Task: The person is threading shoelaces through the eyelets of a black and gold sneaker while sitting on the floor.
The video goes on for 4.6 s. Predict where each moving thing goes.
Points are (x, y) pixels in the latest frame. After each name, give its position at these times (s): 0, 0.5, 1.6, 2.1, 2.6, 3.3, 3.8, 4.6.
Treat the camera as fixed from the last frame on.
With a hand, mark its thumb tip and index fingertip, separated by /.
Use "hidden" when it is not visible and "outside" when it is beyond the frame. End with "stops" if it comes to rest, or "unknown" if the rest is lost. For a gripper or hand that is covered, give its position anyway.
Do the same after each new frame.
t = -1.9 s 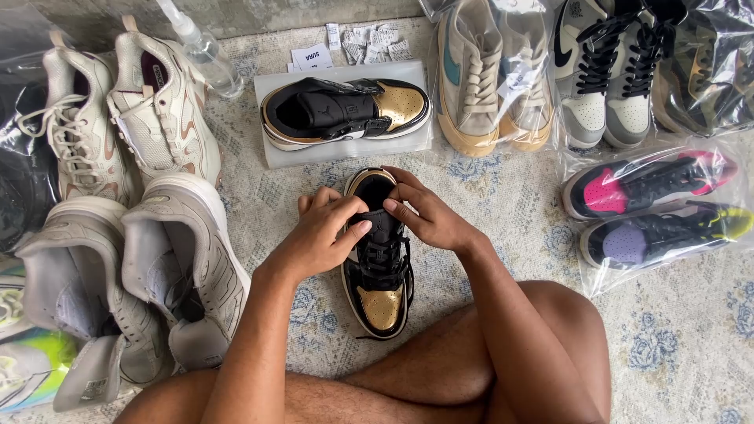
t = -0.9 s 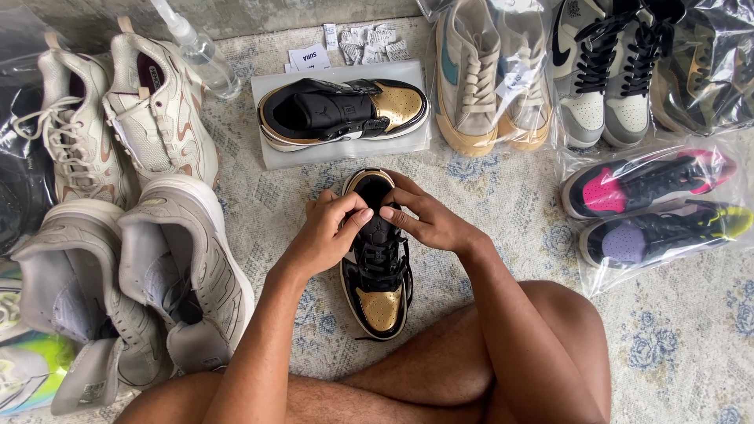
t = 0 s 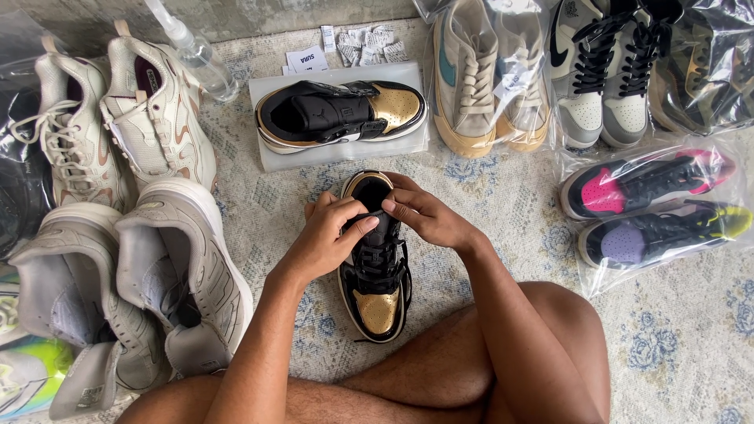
left hand: (376, 216)/(366, 229) (375, 222)/(366, 231) (365, 214)/(366, 230) (354, 210)/(344, 206) (359, 245)/(356, 250) (328, 276)/(334, 308) (311, 332)/(310, 349) (306, 244)/(315, 275)
right hand: (390, 208)/(393, 221) (387, 211)/(392, 222) (386, 206)/(391, 222) (394, 231)/(405, 224) (400, 244)/(406, 250) (451, 238)/(446, 263) (464, 253)/(466, 280) (433, 231)/(437, 258)

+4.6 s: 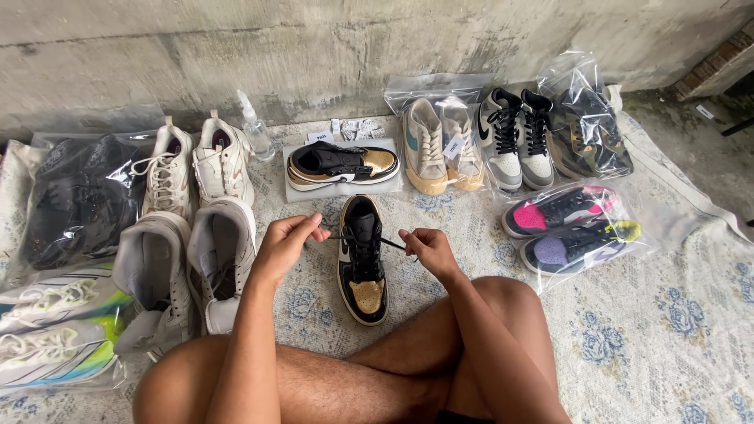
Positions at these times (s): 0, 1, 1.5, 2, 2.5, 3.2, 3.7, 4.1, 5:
black shoelace: (364, 246) (366, 256) (378, 256) (375, 257) (374, 253) (373, 251) (369, 258) stops
left hand: (318, 216)/(322, 241) (365, 221)/(372, 223) (364, 233)/(370, 220) (368, 231)/(369, 233) (361, 244)/(350, 251) (361, 258)/(354, 264) (328, 266)/(331, 258) (374, 242)/(373, 241) (364, 241)/(365, 250)
right hand: (402, 233)/(407, 255) (358, 250)/(368, 237) (371, 229)/(371, 239) (376, 225)/(374, 228) (399, 215)/(393, 216) (399, 219)/(393, 220) (396, 219)/(389, 220) (385, 223)/(379, 226) (373, 244)/(373, 230)

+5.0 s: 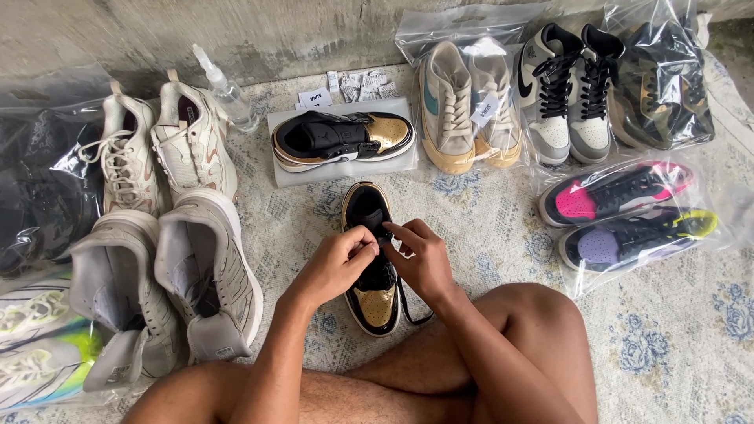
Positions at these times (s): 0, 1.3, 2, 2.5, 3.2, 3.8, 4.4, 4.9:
black shoelace: (383, 264) (388, 263) (388, 265) (379, 260) (376, 250) (374, 251) (378, 258) (387, 261)
left hand: (374, 248)/(374, 259) (377, 236)/(380, 235) (377, 242)/(379, 236) (356, 240)/(358, 243) (321, 241)/(322, 240) (313, 260)/(317, 261) (361, 230)/(366, 223) (379, 242)/(380, 235)
right hand: (385, 243)/(385, 225) (395, 237)/(399, 229) (384, 239)/(392, 224) (385, 237)/(387, 228) (421, 244)/(426, 250) (421, 199)/(428, 235) (408, 208)/(418, 238) (395, 241)/(390, 222)

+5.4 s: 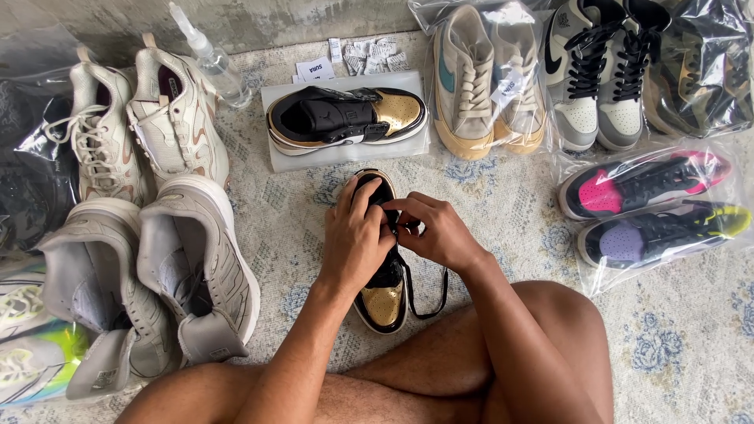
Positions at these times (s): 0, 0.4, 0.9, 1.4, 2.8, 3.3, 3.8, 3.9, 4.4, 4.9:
black shoelace: (395, 249) (392, 249) (393, 250) (390, 251) (385, 251) (385, 256) (386, 260) (385, 261) (382, 260) (390, 257)
left hand: (387, 230)/(381, 224) (385, 228)/(387, 224) (384, 230)/(385, 224) (374, 231)/(371, 227) (357, 223)/(360, 223) (356, 221)/(360, 221) (371, 244)/(371, 240) (369, 237)/(367, 237) (371, 220)/(356, 227) (382, 216)/(371, 218)
right hand: (402, 228)/(386, 206) (408, 230)/(394, 208) (402, 227)/(389, 210) (395, 220)/(390, 210) (414, 215)/(406, 194) (386, 267)/(406, 256) (396, 272)/(401, 268) (396, 280)/(400, 274) (411, 214)/(419, 221) (396, 221)/(386, 232)

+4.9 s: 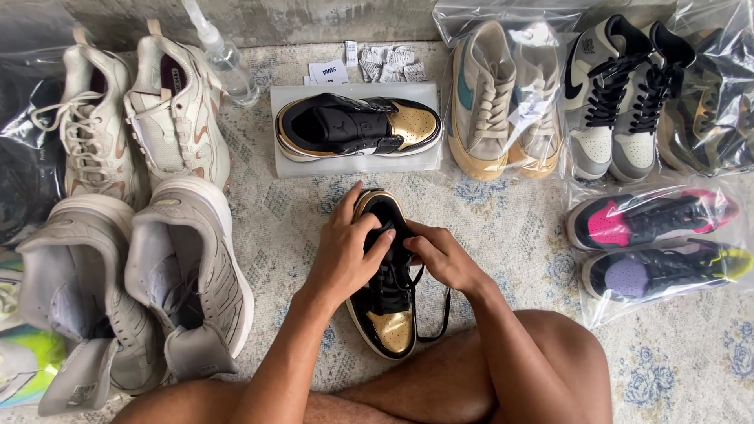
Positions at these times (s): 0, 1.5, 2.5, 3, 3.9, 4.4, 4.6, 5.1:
left hand: (392, 232)/(380, 232) (394, 250)/(394, 245) (395, 246)/(390, 247) (384, 246)/(387, 245) (373, 242)/(376, 234) (380, 244)/(379, 234) stops
right hand: (407, 238)/(394, 248) (422, 242)/(409, 233) (413, 253)/(414, 255) (410, 255)/(411, 256) (402, 258)/(410, 243) (394, 271)/(400, 269) (400, 253)/(412, 257) (402, 251)/(412, 261)

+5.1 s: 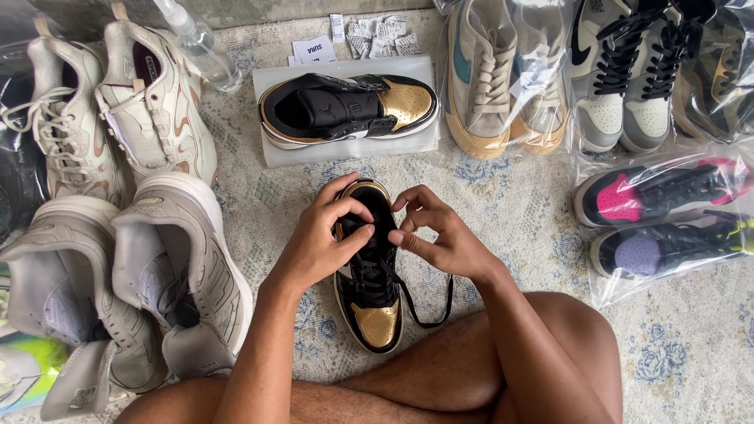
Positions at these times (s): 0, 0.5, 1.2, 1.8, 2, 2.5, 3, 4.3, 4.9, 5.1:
left hand: (369, 231)/(372, 220) (379, 243)/(376, 239) (367, 247)/(360, 246) (382, 243)/(381, 236) (381, 242)/(375, 239) (367, 247)/(360, 246) (417, 243)/(414, 241) (366, 263)/(364, 274) (351, 244)/(352, 253) (355, 245)/(359, 256)
right hand: (393, 238)/(404, 248) (399, 223)/(402, 247) (405, 216)/(387, 231) (403, 238)/(406, 238) (404, 237)/(390, 219) (403, 241)/(388, 227) (387, 235)/(379, 229) (389, 240)/(374, 225) (392, 250)/(389, 249) (387, 261)/(375, 249)

